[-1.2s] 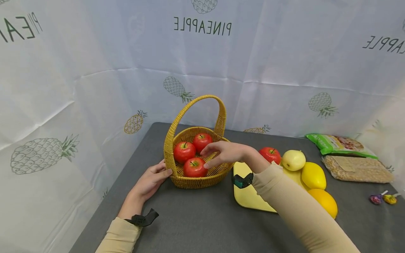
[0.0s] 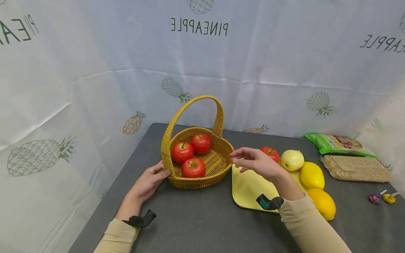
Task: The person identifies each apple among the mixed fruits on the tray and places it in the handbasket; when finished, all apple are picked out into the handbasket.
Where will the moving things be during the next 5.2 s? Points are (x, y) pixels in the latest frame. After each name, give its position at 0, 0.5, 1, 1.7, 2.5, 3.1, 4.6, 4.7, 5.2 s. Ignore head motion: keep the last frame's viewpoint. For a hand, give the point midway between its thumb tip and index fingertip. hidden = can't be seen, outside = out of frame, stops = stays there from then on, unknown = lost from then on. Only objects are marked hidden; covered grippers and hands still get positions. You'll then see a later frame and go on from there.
red apple: (270, 155) (270, 155) (270, 155) (269, 158) (263, 160) (258, 162) (249, 150) (249, 148) (240, 149)
right hand: (234, 160) (252, 157) (264, 153) (273, 152) (267, 154) (262, 158) (248, 148) (248, 146) (240, 147)

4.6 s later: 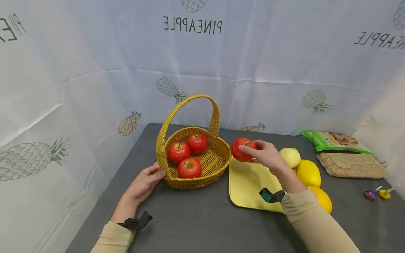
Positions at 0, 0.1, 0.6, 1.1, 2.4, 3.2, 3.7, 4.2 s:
red apple: (243, 150) (243, 148) (234, 148) (225, 149) (211, 159) stops
right hand: (245, 147) (244, 145) (236, 146) (226, 146) (209, 156) (208, 159) (207, 157) (207, 155)

